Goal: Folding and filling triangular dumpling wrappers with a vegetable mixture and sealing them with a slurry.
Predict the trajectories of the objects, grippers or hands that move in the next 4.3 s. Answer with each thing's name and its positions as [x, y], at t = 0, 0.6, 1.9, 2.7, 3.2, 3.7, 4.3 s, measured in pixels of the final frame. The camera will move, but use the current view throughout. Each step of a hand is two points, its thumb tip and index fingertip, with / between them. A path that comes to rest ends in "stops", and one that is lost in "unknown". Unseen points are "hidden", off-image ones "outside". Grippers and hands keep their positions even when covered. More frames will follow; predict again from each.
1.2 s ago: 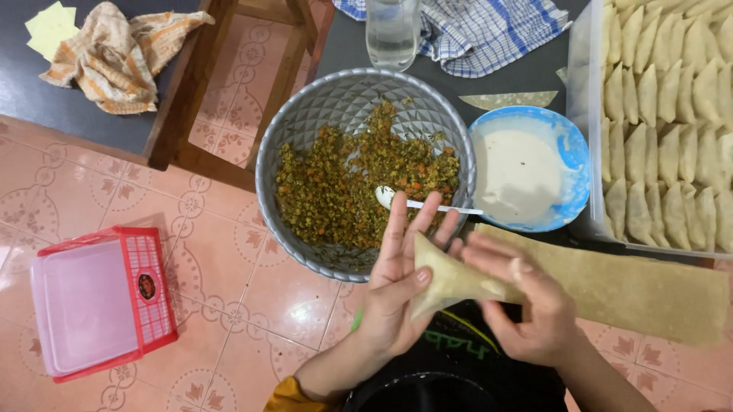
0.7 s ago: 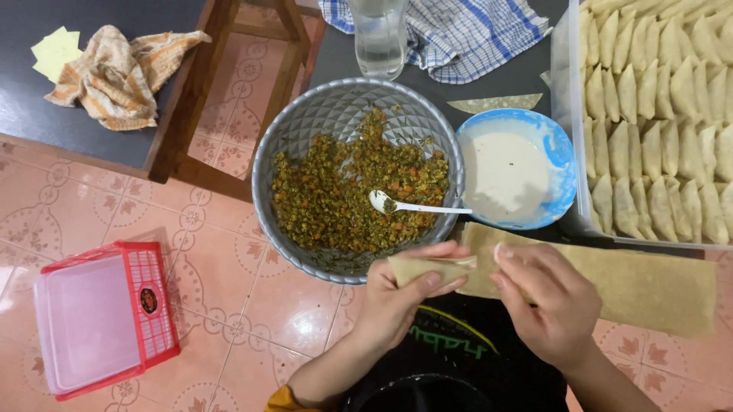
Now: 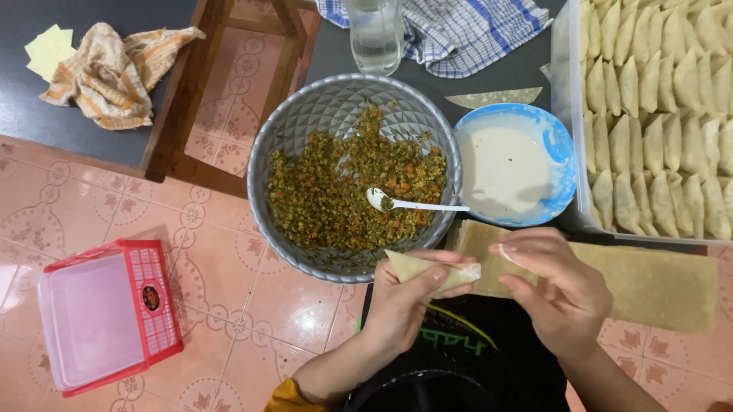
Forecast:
folded triangular dumpling: [431, 272] [445, 265] hidden hidden hidden hidden hidden
thin pastry wrapper sheet: [613, 282] [613, 282] [613, 282] [593, 260] [593, 260] outside [493, 248]
left hand: [439, 270]/[453, 256] [429, 265]/[443, 230] [445, 259]/[457, 236] [467, 271]/[468, 247] [471, 265]/[468, 252] [477, 270]/[479, 257] [479, 273]/[488, 227]
right hand: [502, 273]/[500, 256] [462, 308]/[509, 270] outside [469, 278]/[479, 228] [476, 266]/[499, 217] outside [596, 212]/[609, 176]

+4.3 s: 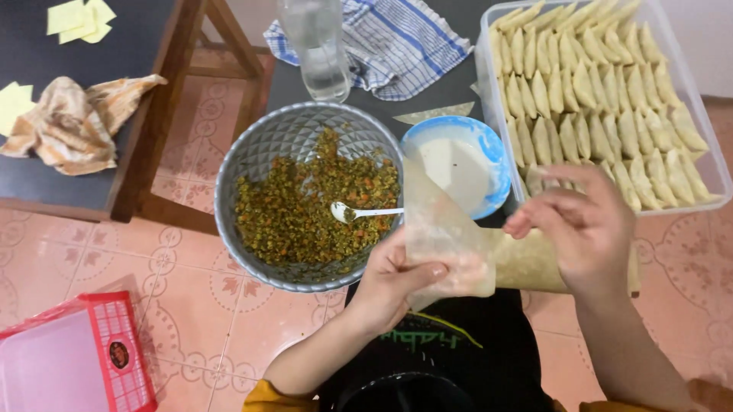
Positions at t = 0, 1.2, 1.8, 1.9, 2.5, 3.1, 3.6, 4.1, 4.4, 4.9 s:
thin pastry wrapper sheet: [447, 243] [458, 257] [440, 288] [438, 284] [414, 268] [354, 303] [227, 256] [233, 256] [235, 256] [285, 251]
white plastic spoon: [366, 213] [366, 213] [366, 213] [366, 213] [366, 213] [366, 213] [352, 215] [329, 226] [337, 230] [320, 217]
left hand: [439, 269]/[445, 226] [420, 289]/[426, 250] [399, 297]/[398, 233] [412, 282]/[441, 252] [379, 253]/[398, 224] [329, 335]/[342, 286] [223, 289]/[202, 257] [227, 288]/[212, 256] [227, 288]/[212, 255] [279, 272]/[267, 233]
right hand: [533, 202]/[542, 171] [443, 277]/[449, 200] [456, 278]/[471, 212] [454, 269]/[474, 206] [449, 266]/[508, 238] [371, 222]/[351, 181] [368, 219]/[352, 205] [327, 227]/[321, 219] [333, 232]/[327, 223] [325, 231]/[311, 214]

